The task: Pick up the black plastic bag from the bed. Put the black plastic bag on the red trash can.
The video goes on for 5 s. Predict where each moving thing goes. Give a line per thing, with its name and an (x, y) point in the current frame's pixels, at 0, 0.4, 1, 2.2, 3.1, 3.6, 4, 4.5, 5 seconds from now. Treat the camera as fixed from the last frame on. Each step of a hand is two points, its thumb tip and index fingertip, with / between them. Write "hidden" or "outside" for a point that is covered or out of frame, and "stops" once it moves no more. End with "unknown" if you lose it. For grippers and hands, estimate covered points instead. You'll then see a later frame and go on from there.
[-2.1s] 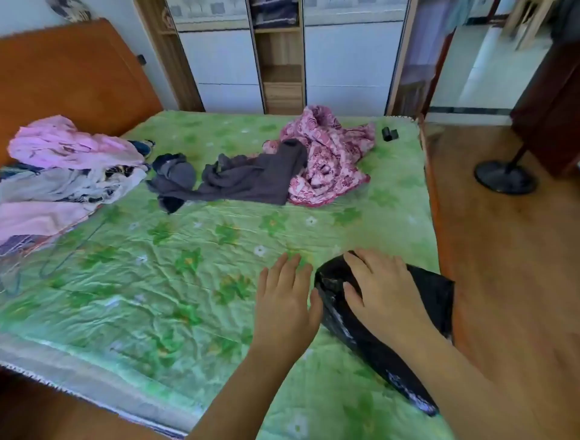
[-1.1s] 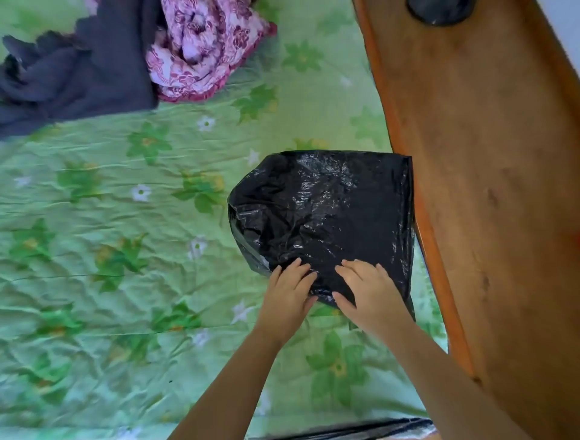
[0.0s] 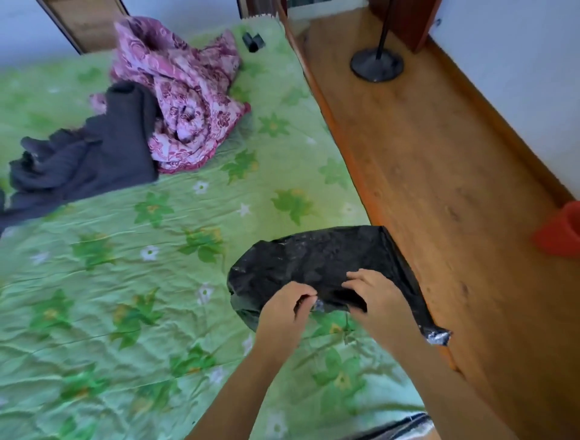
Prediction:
black plastic bag: (322, 265) (333, 306) outside outside outside outside outside outside outside
left hand: (311, 295)/(316, 293) (329, 318)/(329, 299) (553, 433)/outside outside outside outside outside outside outside
right hand: (351, 311)/(347, 290) (392, 318)/(382, 304) outside outside outside outside outside outside outside

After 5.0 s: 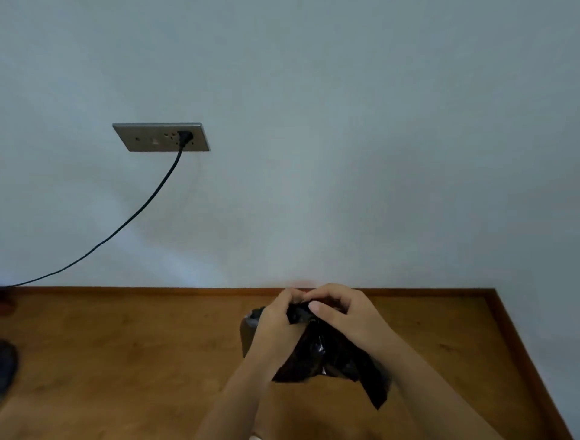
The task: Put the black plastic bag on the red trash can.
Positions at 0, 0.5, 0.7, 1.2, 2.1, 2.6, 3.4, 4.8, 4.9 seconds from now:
black plastic bag: (319, 345) (319, 320) (313, 313) (309, 311) (318, 315) (314, 314) (321, 318) (324, 323) (327, 324)
red mesh trash can: (303, 307) (303, 307) (303, 307) (303, 307) (303, 307) (303, 307) (303, 307) (312, 329) (314, 331)
left hand: (308, 313)/(313, 300) (326, 296)/(319, 278) (321, 298)/(317, 277) (308, 292)/(312, 294) (316, 314)/(316, 299) (320, 333)/(318, 314) (318, 331)/(315, 310) (290, 309)/(287, 302) (293, 310)/(293, 305)
right hand: (306, 304)/(300, 297) (319, 281)/(316, 281) (315, 276)/(313, 277) (307, 300)/(308, 294) (321, 305)/(322, 307) (331, 322)/(327, 322) (346, 322)/(340, 324) (306, 326)/(304, 306) (306, 328)/(304, 308)

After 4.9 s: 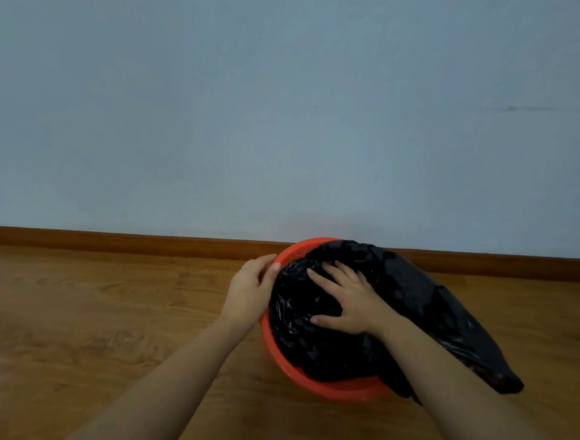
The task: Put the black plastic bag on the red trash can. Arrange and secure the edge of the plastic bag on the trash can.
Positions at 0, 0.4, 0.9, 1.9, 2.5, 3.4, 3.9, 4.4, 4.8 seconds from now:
black plastic bag: (367, 310) (379, 319) (362, 348) (356, 354) (345, 290) (352, 290) (315, 292) (330, 298) (335, 314)
red mesh trash can: (328, 334) (338, 340) (334, 349) (323, 354) (310, 292) (312, 302) (312, 302) (325, 301) (337, 318)
left hand: (277, 261)/(278, 251) (294, 263)/(302, 257) (300, 264)/(304, 257) (289, 279)/(293, 268) (258, 262)/(255, 263) (312, 304)/(316, 306) (216, 292)/(213, 291) (288, 295)/(282, 257) (296, 310)/(273, 316)
right hand: (310, 316)/(308, 265) (302, 325)/(303, 278) (350, 308)/(355, 251) (311, 352)/(309, 295) (365, 286)/(359, 247) (388, 297)/(379, 260) (331, 280)/(317, 263) (330, 306)/(317, 296) (339, 296)/(323, 283)

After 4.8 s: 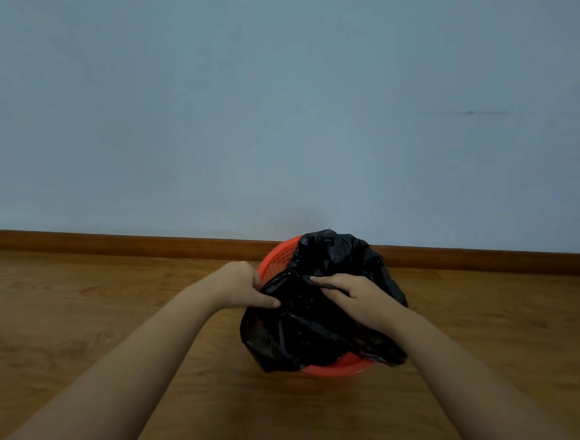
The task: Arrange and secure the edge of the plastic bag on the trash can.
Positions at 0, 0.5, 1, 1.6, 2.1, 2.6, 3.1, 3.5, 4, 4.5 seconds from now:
black plastic bag: (317, 304) (317, 303) (312, 354) (313, 359) (310, 360) (308, 364) (296, 361) (292, 366) (290, 365) (293, 361)
red mesh trash can: (319, 307) (317, 303) (303, 357) (302, 359) (303, 361) (316, 336) (308, 352) (305, 363) stops
left hand: (281, 302)/(258, 307) (272, 281)/(269, 276) (257, 309)/(244, 306) (259, 312)/(248, 310) (259, 312)/(246, 309) (262, 305)/(264, 294) (278, 279)/(269, 285) (267, 264)/(257, 276) (252, 271)/(240, 281) (251, 279)/(236, 288)
right hand: (321, 286)/(306, 275) (314, 292)/(307, 268) (317, 304)/(314, 262) (323, 310)/(312, 257) (318, 287)/(311, 261) (297, 315)/(289, 290) (288, 293)/(290, 263) (283, 312)/(272, 273) (270, 297)/(277, 286) (316, 280)/(316, 280)

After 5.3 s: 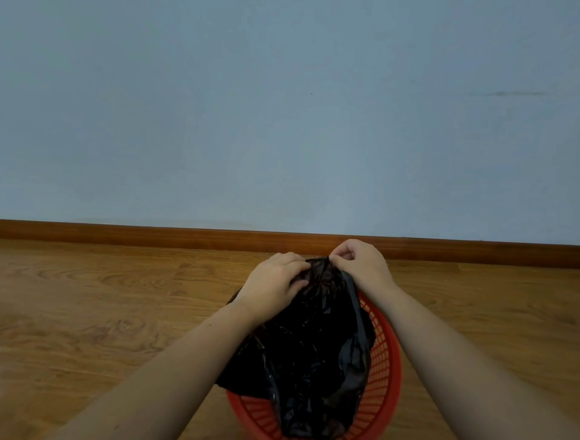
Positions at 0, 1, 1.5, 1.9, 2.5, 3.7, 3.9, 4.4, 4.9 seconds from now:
black plastic bag: (306, 349) (277, 334) (266, 330) (271, 330) (278, 331) (278, 360) (281, 358) (306, 328) (297, 332)
red mesh trash can: (315, 358) (278, 381) (268, 375) (275, 365) (311, 341) (325, 373) (335, 366) (306, 324) (299, 325)
left hand: (308, 276)/(312, 259) (250, 280)/(249, 277) (236, 276)/(235, 275) (236, 269)/(237, 266) (228, 298)/(223, 299) (282, 276)/(281, 271) (275, 272)/(272, 269) (264, 260)/(258, 263) (254, 267)/(248, 269)
right hand: (329, 255)/(329, 258) (342, 259)/(344, 267) (340, 273)/(342, 283) (339, 277)/(342, 289) (342, 252)/(349, 260) (332, 289)/(329, 276) (340, 286)/(338, 273) (340, 243)/(349, 242) (356, 267)/(358, 264)

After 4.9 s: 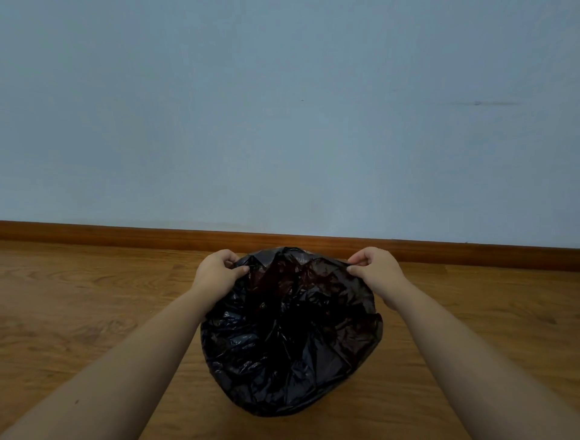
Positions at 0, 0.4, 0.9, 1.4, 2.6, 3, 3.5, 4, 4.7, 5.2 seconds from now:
black plastic bag: (288, 328) (290, 322) (319, 318) (308, 320) (332, 225) (324, 243) (331, 224) (349, 191) (384, 204) (344, 222)
red mesh trash can: (290, 322) (290, 317) (314, 313) (315, 321) (334, 230) (326, 244) (332, 227) (349, 193) (384, 206) (343, 222)
left hand: (247, 266)/(242, 268) (241, 262)/(236, 267) (266, 250)/(257, 253) (281, 239)/(274, 235) (254, 164)/(247, 166) (278, 169)/(273, 166) (262, 155)/(257, 156) (245, 142)/(234, 144) (267, 169)/(261, 178) (277, 153)/(267, 152)
right hand: (346, 266)/(347, 263) (352, 254)/(353, 255) (300, 284)/(298, 271) (294, 333)/(298, 287) (257, 265)/(272, 231) (276, 280)/(289, 241) (282, 240)/(290, 208) (256, 249)/(270, 212) (267, 219)/(289, 196) (287, 276)/(308, 246)

